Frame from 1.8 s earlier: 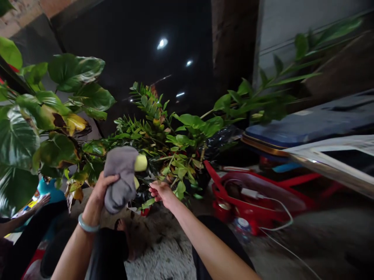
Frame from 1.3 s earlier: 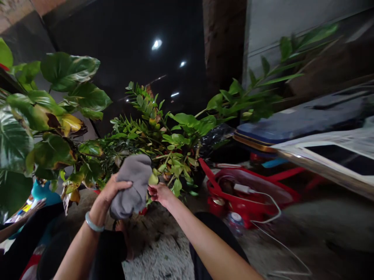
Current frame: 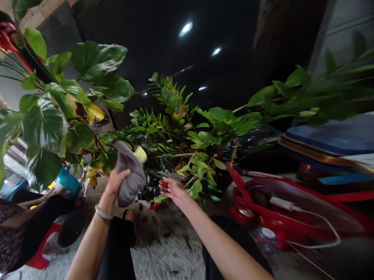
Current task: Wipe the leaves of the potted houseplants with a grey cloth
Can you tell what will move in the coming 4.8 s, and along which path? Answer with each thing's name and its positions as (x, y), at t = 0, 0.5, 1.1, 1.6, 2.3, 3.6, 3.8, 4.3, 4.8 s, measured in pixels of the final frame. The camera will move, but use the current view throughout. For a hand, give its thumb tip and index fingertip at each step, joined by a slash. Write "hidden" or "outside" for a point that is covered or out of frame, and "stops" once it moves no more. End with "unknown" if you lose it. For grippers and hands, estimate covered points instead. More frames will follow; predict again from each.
grey cloth with yellow underside: (130, 173) (112, 168) (123, 173) (120, 164) (152, 165) (140, 202) (113, 165) (106, 173) (119, 167)
left hand: (130, 172)/(128, 168) (114, 170)/(112, 168) (125, 173)/(122, 171) (122, 165)/(121, 165) (153, 164)/(151, 160) (138, 204)/(139, 195) (116, 170)/(114, 167) (109, 176)/(107, 174) unknown
right hand: (163, 178)/(163, 180) (161, 178)/(162, 180) (162, 178)/(164, 180) (164, 177)/(166, 178) (169, 176)/(171, 178) (168, 179)/(171, 181) stops

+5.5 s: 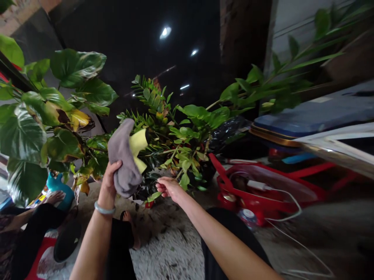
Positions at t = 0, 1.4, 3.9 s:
grey cloth with yellow underside: (125, 158) (191, 188) (141, 159)
left hand: (125, 164)/(125, 161) (134, 197)/(133, 199) (128, 186)/(126, 189)
right hand: (156, 181)/(158, 182) (194, 185)/(194, 184) (138, 166)/(145, 161)

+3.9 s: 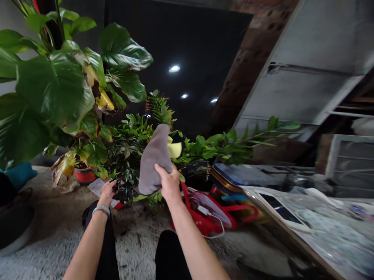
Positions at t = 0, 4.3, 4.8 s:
grey cloth with yellow underside: (156, 160) (130, 204) (138, 188)
left hand: (119, 180)/(115, 182) (121, 179)/(119, 175) (118, 178)/(116, 173)
right hand: (154, 166)/(157, 163) (132, 197)/(130, 191) (139, 184)/(137, 180)

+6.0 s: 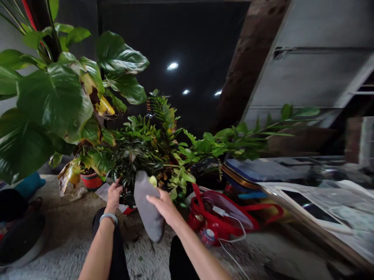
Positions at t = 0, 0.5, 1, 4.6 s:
grey cloth with yellow underside: (133, 189) (134, 202) (136, 210) (152, 218)

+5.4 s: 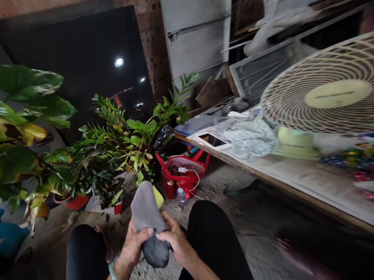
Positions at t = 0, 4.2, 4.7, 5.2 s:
grey cloth with yellow underside: (150, 222) (108, 220) (97, 226) (102, 213)
left hand: (151, 228)/(148, 216) (107, 214)/(106, 204) (93, 216)/(91, 208) (102, 204)/(103, 195)
right hand: (159, 237)/(155, 227) (134, 177)/(136, 175) (132, 177)/(134, 174) (130, 180)/(134, 177)

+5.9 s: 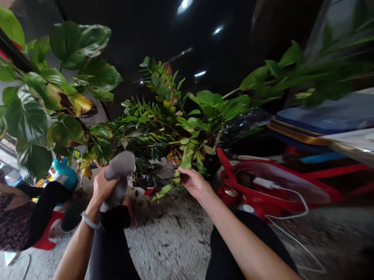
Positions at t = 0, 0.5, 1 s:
grey cloth with yellow underside: (118, 179) (130, 195) (136, 193)
left hand: (117, 177)/(112, 168) (130, 194)/(128, 185) (135, 193)/(136, 180)

